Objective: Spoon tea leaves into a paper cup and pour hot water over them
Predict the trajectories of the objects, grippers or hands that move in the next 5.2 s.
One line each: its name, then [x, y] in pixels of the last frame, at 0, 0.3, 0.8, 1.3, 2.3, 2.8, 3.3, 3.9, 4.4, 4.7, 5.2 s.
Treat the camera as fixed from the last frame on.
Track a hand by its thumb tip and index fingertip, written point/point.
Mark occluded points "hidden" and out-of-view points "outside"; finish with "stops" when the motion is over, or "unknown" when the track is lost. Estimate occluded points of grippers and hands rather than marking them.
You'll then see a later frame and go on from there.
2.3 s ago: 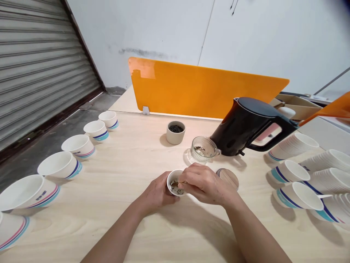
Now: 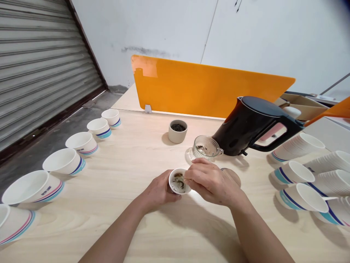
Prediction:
small gold spoon: [183, 177] [182, 183] [179, 180] [180, 181] [184, 186] [184, 184] [184, 181] [179, 184] stops
right hand: [188, 180]/[187, 183] [187, 183]/[189, 187] [183, 183]/[183, 186] [183, 183]/[184, 187] [190, 190]/[189, 196] [187, 183]/[188, 189] [188, 178]/[190, 185] [183, 185]/[186, 192] [182, 183]/[185, 191] stops

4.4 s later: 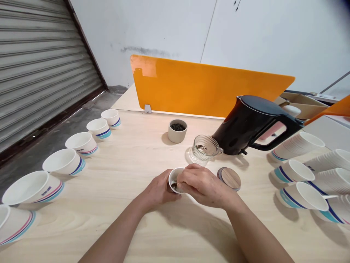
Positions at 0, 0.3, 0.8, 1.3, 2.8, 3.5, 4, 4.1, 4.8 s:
small gold spoon: [177, 184] [179, 182] [178, 182] [177, 182] [180, 183] [179, 180] [185, 175] [184, 174] [181, 177]
right hand: [181, 182]/[185, 190] [184, 179]/[186, 186] [183, 181]/[185, 188] [182, 183]/[186, 190] [183, 182]/[188, 189] [185, 179]/[186, 186] [192, 178]/[190, 181] [193, 180]/[190, 184] [188, 178]/[188, 186]

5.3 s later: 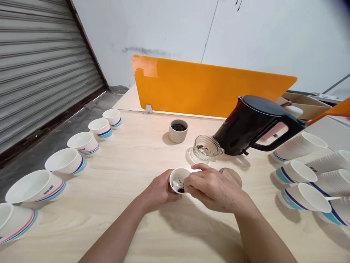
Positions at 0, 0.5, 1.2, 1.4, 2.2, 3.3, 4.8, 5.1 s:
small gold spoon: [183, 187] [180, 185] [180, 179] [178, 181] [179, 185] [179, 184] stops

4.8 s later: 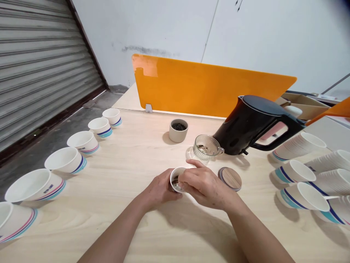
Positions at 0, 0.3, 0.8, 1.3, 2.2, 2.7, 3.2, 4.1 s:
small gold spoon: [178, 181] [179, 181] [180, 184] [181, 183] [179, 180] [179, 183] [182, 187] [177, 181]

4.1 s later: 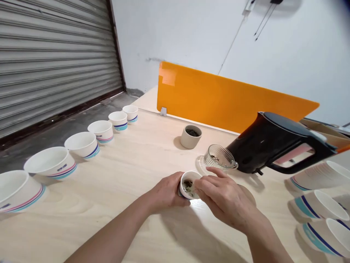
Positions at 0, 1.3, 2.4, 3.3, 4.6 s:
small gold spoon: [191, 184] [189, 186] [193, 185] [191, 195] [193, 193]

